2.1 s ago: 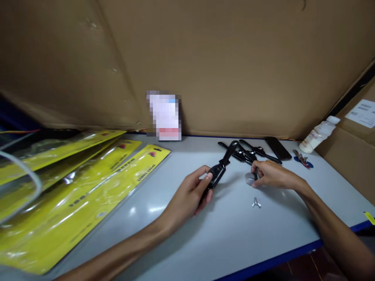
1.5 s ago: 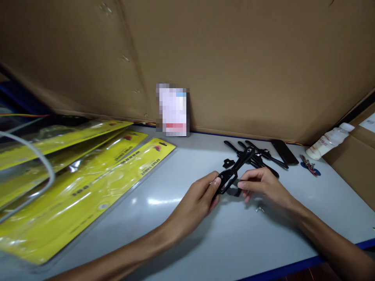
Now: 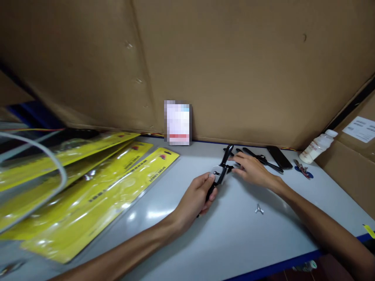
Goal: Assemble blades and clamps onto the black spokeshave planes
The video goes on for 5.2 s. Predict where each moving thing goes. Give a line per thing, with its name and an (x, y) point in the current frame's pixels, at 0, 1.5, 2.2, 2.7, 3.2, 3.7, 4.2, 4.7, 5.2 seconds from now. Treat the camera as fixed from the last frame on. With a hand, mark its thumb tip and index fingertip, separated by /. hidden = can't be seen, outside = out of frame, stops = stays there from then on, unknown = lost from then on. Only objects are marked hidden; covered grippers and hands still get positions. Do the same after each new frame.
black spokeshave plane: (220, 175) (226, 193) (227, 187) (228, 190) (228, 192) (227, 193) (227, 195) (230, 201) (230, 202)
black clamp plate: hidden (227, 192) (228, 186) (228, 188) (228, 192) (227, 193) (227, 196) (230, 201) (230, 202)
silver wing screw: (258, 209) hidden (257, 207) (240, 188) (225, 185) (223, 186) (224, 188) hidden hidden
left hand: (220, 174)/(215, 185) (229, 185)/(222, 202) (226, 186)/(219, 198) (232, 188)/(222, 200) (233, 187)/(222, 199) (229, 187)/(220, 199) (227, 191)/(221, 201) (231, 197)/(227, 205) (228, 198)/(225, 207)
right hand: (233, 171)/(227, 163) (229, 183)/(225, 187) (264, 208)/(257, 209) (244, 185)/(238, 188) (235, 184)/(225, 185) (234, 185)/(225, 191) (229, 189)/(225, 194) (230, 192)/(230, 199) (235, 191)/(229, 199)

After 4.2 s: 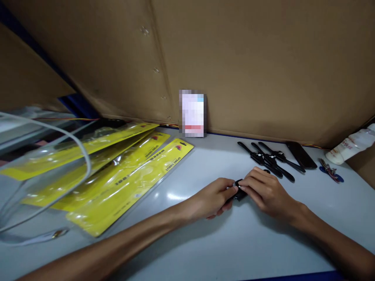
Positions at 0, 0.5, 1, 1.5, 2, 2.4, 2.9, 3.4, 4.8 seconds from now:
black spokeshave plane: (240, 191) (243, 198) (243, 199) (242, 201) (242, 198) (243, 200) (243, 199) (243, 200) (242, 202)
black clamp plate: (240, 193) (244, 199) (244, 201) (242, 202) (242, 200) (243, 202) stops
silver wing screw: (237, 184) hidden hidden hidden (244, 190) (241, 191) (243, 189) hidden hidden
left hand: (241, 187)/(234, 197) (245, 195)/(240, 202) (242, 195)/(238, 204) (243, 195)/(242, 204) (245, 195)/(247, 199) (244, 197)/(241, 204) (246, 196)/(247, 200) (245, 197)/(247, 202) (242, 198)/(241, 205)
right hand: (243, 186)/(239, 190) (244, 189)/(243, 196) (250, 189)/(242, 196) (245, 191)/(240, 198) (245, 194)/(237, 189) (244, 192)/(244, 198) (243, 194)/(239, 196) (244, 192)/(239, 195) (242, 189)/(248, 201)

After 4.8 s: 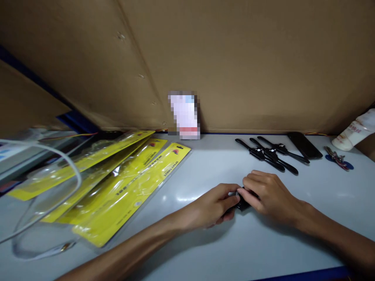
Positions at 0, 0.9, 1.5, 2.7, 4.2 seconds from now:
black spokeshave plane: (242, 201) (244, 201) (244, 202) (242, 202) (226, 147)
black spokeshave plane: (281, 149) (281, 149) (281, 149) (281, 149) (285, 139)
black clamp plate: (243, 202) (245, 202) (244, 203) (242, 204) (226, 148)
silver wing screw: hidden (244, 193) (244, 196) (243, 194) (224, 144)
silver wing screw: hidden (281, 146) (281, 146) (281, 146) (284, 135)
left hand: (242, 196)/(242, 203) (243, 199)/(242, 205) (243, 198)/(244, 205) (245, 198)/(247, 202) (222, 161)/(217, 137)
right hand: (241, 188)/(249, 198) (255, 193)/(251, 203) (253, 192)/(245, 198) (243, 200)/(245, 195) (288, 146)/(297, 152)

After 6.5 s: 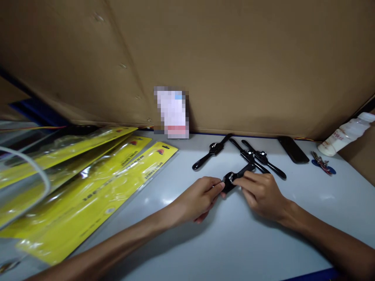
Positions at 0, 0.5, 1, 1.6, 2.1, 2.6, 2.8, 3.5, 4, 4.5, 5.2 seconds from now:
black spokeshave plane: (230, 181) (230, 182) (230, 182) (230, 182) (231, 187) (230, 178) (228, 172) (226, 181) stops
black spokeshave plane: (261, 157) (261, 157) (261, 157) (261, 157) (261, 157) (261, 157) (261, 157) (261, 157) (264, 155) (249, 193) (235, 187)
black clamp plate: (230, 183) (230, 183) (230, 183) (230, 183) (231, 188) (243, 193) (249, 196) stops
silver wing screw: (231, 177) (232, 178) (232, 178) (232, 178) (235, 184) (240, 185) (242, 185) (248, 185) (248, 185) hidden hidden
black clamp plate: hidden hidden hidden hidden hidden hidden hidden (259, 158) (263, 155) (251, 194) (235, 189)
silver wing screw: hidden hidden hidden hidden hidden hidden hidden (261, 154) (265, 151) (248, 189) (238, 183)
left hand: (231, 183)/(223, 197) (230, 182)/(224, 197) (231, 183)/(224, 197) (227, 183)/(224, 196) (229, 187)/(223, 199) (224, 179)/(217, 191) (223, 175)/(217, 187) (217, 175)/(211, 183) (223, 180)/(220, 189) (231, 187)/(225, 196) (234, 191)/(225, 206)
right hand: (244, 184)/(232, 186) (246, 185)/(231, 187) (246, 185)/(230, 187) (243, 184)/(234, 188) (238, 184)/(233, 189) (247, 184)/(242, 192) (246, 188)/(238, 188) (273, 159)/(274, 161) (266, 163)/(279, 167) (260, 192)/(270, 193) (239, 184)/(243, 187)

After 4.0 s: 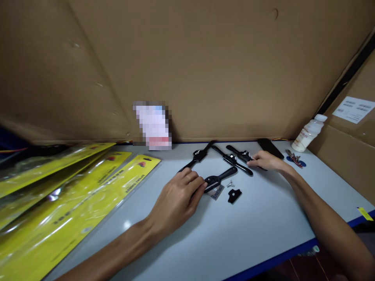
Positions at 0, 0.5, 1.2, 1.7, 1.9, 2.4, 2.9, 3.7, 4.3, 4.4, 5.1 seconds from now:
black spokeshave plane: (244, 156) (229, 191) (216, 187) (216, 187) (217, 185) (215, 186) (216, 185) (216, 188) (216, 189) (216, 189) (217, 180)
black clamp plate: (244, 157) (232, 191) (218, 189) (218, 189) (220, 186) (217, 187) (218, 187) (217, 189) (217, 191) (217, 191) (220, 186)
silver wing screw: (246, 153) (228, 187) (220, 183) (214, 181) (219, 180) (218, 179) (218, 181) (220, 182) (226, 196) (227, 199) (235, 220)
left hand: (205, 182)/(204, 192) (212, 187)/(209, 198) (216, 191)/(209, 206) (216, 189)/(210, 202) (216, 188)/(210, 202) (215, 186)/(210, 201) (217, 187)/(210, 202) (214, 191)/(207, 204) (215, 191)/(206, 204) (215, 190)/(206, 204) (210, 187)/(205, 199)
right hand: (247, 163)/(259, 166) (238, 188)/(248, 188) (221, 184)/(225, 187) (226, 181)/(217, 184) (231, 178)/(221, 183) (232, 180)/(221, 187) (233, 178)/(221, 183) (222, 183)/(223, 186) (223, 184)/(218, 187) (225, 183)/(217, 185) (236, 163)/(234, 167)

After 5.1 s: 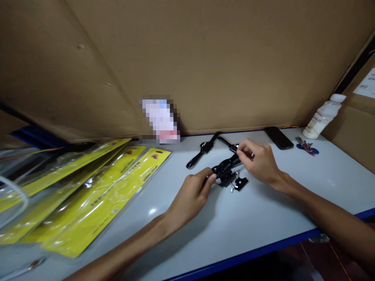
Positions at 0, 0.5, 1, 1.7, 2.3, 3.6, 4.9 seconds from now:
black spokeshave plane: (223, 169) (204, 157) (214, 160) stops
black spokeshave plane: (234, 149) (237, 149) (246, 136) (225, 175) stops
black clamp plate: (226, 174) (231, 186) stops
left hand: (216, 175)/(212, 187) (199, 163)/(196, 172) (203, 160)/(204, 147) (222, 179)/(219, 193) (223, 184)/(220, 198) (222, 176)/(216, 191) (223, 176)/(217, 190)
right hand: (241, 151)/(239, 155) (252, 159)/(250, 158) (251, 143)/(264, 149) (228, 165)/(238, 165) (227, 173)/(235, 177) (235, 170)/(223, 175) (236, 166)/(226, 173)

